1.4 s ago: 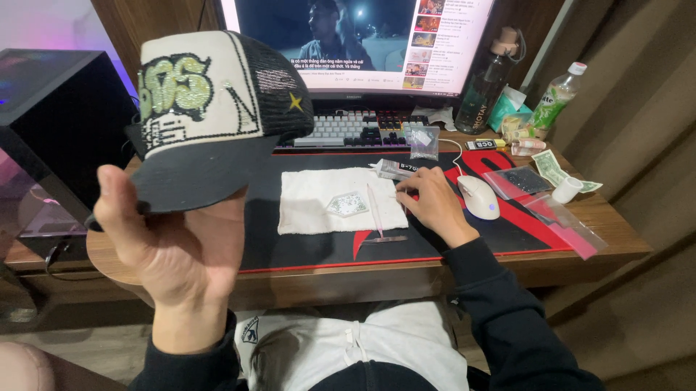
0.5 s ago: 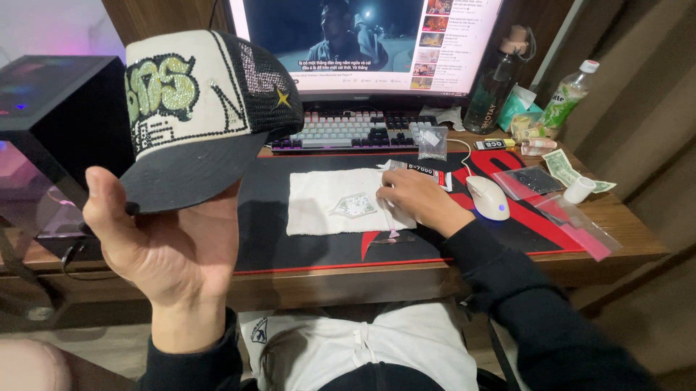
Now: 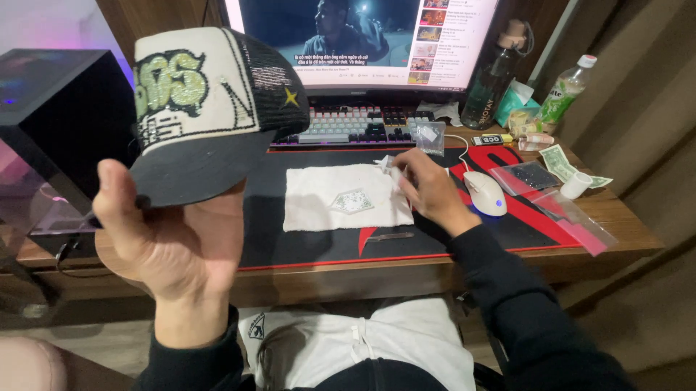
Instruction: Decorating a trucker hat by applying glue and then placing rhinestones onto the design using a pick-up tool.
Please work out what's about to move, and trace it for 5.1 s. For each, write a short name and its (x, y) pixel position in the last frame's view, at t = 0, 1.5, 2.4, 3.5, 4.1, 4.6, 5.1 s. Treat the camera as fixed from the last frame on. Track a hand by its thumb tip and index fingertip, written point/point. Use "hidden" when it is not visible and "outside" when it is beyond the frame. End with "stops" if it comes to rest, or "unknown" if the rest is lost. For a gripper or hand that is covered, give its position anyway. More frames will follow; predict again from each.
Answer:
black and white trucker hat: (211, 113) (237, 123) (338, 169) (377, 197) stops
white and pink rhinestone pick-up pen: (393, 174) (365, 172) (513, 149) (586, 227) (581, 226) stops
left hand: (101, 167)/(166, 93) (153, 169)/(189, 124) (335, 222)/(336, 188) (393, 341)/(390, 257) (392, 354)/(399, 303) (402, 332)/(395, 234) (408, 320)/(398, 217)
right hand: (399, 179)/(395, 168) (351, 188)/(350, 192) (461, 158)/(458, 153) (489, 189)/(487, 188) (484, 188)/(481, 187) stops

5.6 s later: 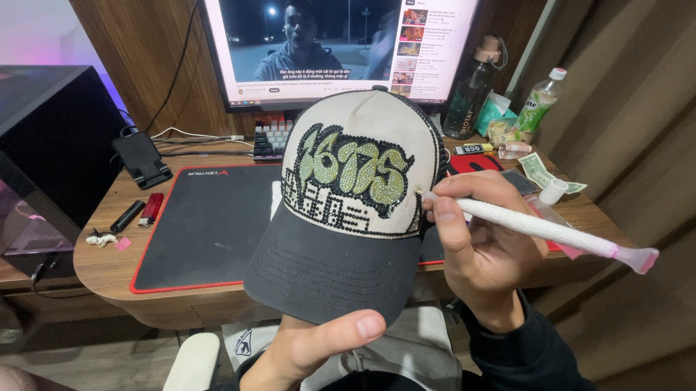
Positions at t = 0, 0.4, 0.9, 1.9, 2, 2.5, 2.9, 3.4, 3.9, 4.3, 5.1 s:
black and white trucker hat: (348, 206) (348, 207) (349, 206) (325, 178) (290, 164) (243, 149) (255, 151) (261, 153) (283, 162) (320, 184) (327, 191)
white and pink rhinestone pick-up pen: (536, 226) (533, 224) (535, 224) (531, 151) (501, 148) (370, 179) (364, 181) (363, 181) (457, 139) (482, 176) (484, 200)
left hand: (372, 350)/(366, 262) (374, 347)/(369, 261) (380, 322)/(368, 223) (285, 247)/(284, 189) (253, 229)/(248, 178) (197, 202)/(200, 141) (209, 204)/(221, 149) (217, 203)/(228, 146) (251, 211)/(264, 160) (319, 249)/(306, 196) (348, 274)/(334, 206)
right hand: (445, 195)/(444, 191) (443, 196)/(443, 189) (449, 196)/(445, 191) (488, 136)/(490, 137) (456, 135)/(458, 136) (351, 192)/(350, 188) (346, 195)/(346, 194) (345, 196)/(346, 197) (429, 136)/(422, 137) (417, 170)/(418, 164) (414, 181)/(417, 177)

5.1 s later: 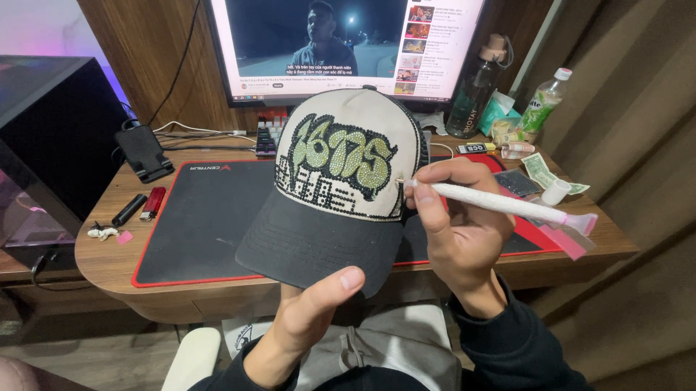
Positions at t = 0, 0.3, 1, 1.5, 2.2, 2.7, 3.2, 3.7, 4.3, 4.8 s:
white and pink rhinestone pick-up pen: (495, 202) (495, 203) (506, 195) (502, 182) (497, 220) (500, 223) (502, 221) (502, 208) stops
left hand: (355, 275)/(341, 206) (358, 277)/(346, 215) (353, 279)/(338, 213) (318, 250)/(320, 194) (343, 292)/(328, 223) (347, 299)/(336, 223) (352, 298)/(348, 227) (350, 293)/(336, 222) (343, 287)/(327, 212) (342, 287)/(327, 217)
right hand: (423, 182)/(426, 177) (423, 183)/(426, 177) (435, 180)/(441, 178) (436, 171)/(439, 168) (426, 192)/(432, 188) (429, 195)/(434, 189) (432, 193)/(437, 187) (432, 188)/(437, 181) (426, 187)/(431, 179) (433, 185)/(435, 181)

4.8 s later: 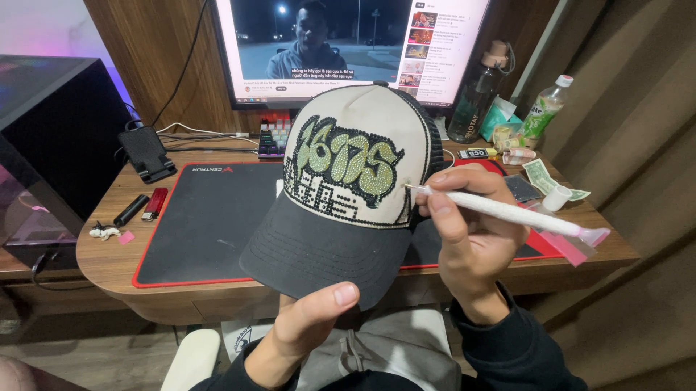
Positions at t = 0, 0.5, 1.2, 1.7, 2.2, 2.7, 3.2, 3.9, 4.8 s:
black and white trucker hat: (345, 195) (353, 194) (237, 147) (250, 151) (254, 152) (262, 154) (284, 167) (334, 197) (334, 201)
white and pink rhinestone pick-up pen: (505, 212) (521, 187) (388, 177) (368, 176) (367, 178) (377, 174) (458, 155) (491, 216) (492, 224)
left hand: (346, 290)/(331, 220) (324, 270)/(334, 210) (176, 199)/(199, 149) (188, 195)/(214, 149) (196, 197)/(217, 163) (209, 198)/(230, 156) (282, 219)/(295, 193) (348, 272)/(328, 211) (353, 280)/(340, 212)
right hand: (438, 189)/(440, 186) (468, 182)/(465, 176) (365, 187)/(360, 187) (350, 190)/(349, 196) (350, 193)/(349, 197) (353, 188)/(354, 190) (411, 158)/(407, 159) (422, 192)/(425, 187) (420, 197)/(421, 195)

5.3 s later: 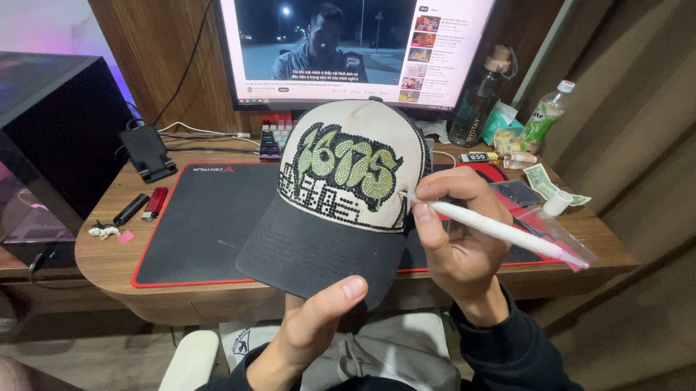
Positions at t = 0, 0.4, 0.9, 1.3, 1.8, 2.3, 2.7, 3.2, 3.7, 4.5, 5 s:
black and white trucker hat: (339, 203) (339, 203) (344, 203) (344, 204) (344, 204) (344, 204) (343, 205) (347, 198) (312, 174) (260, 151) (264, 153)
white and pink rhinestone pick-up pen: (494, 228) (492, 228) (507, 228) (501, 236) (499, 235) (499, 236) (499, 236) (526, 221) (503, 171) (373, 182) (371, 181)
left hand: (357, 285)/(347, 217) (358, 283)/(346, 215) (339, 277)/(331, 216) (342, 284)/(329, 211) (346, 286)/(327, 213) (345, 285)/(330, 215) (345, 286)/(333, 218) (310, 261)/(315, 202) (275, 231)/(279, 182) (216, 205)/(212, 148) (218, 210)/(220, 151)
right hand: (424, 199)/(424, 195) (423, 198)/(423, 195) (434, 202)/(437, 198) (427, 204)/(428, 201) (426, 203)/(426, 201) (427, 204)/(427, 201) (427, 204)/(427, 201) (455, 199)/(460, 196) (463, 154)/(468, 153) (352, 197)/(352, 194) (352, 198)/(354, 197)

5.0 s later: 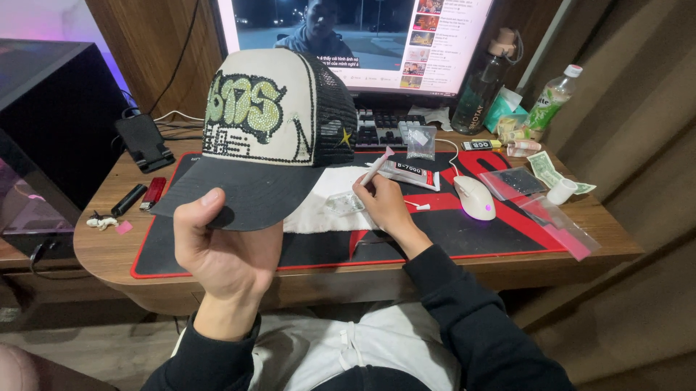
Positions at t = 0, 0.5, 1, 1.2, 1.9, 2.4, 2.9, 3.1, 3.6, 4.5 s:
black and white trucker hat: (263, 139) (268, 141) (269, 143) (276, 152) (341, 188) (349, 193) (348, 193) (349, 193) (346, 194) (343, 179)
white and pink rhinestone pick-up pen: (373, 169) (372, 170) (392, 164) (440, 141) (505, 182) (535, 219) (531, 218) (532, 218) (528, 217) (601, 193)
left hand: (216, 199)/(217, 138) (223, 197)/(224, 138) (224, 196)/(227, 136) (257, 200)/(267, 163) (352, 258)/(335, 191) (364, 297)/(354, 222) (363, 298)/(351, 220) (364, 299)/(354, 223) (362, 298)/(351, 220) (316, 248)/(320, 189)
right hand: (355, 187)/(356, 185) (354, 189)/(356, 188) (370, 174)/(367, 173) (411, 142)/(405, 144) (438, 176)/(435, 174) (455, 192)/(454, 191) (451, 190)/(450, 188) (450, 191)/(451, 189) (447, 190)/(448, 187) (563, 157)/(552, 153)

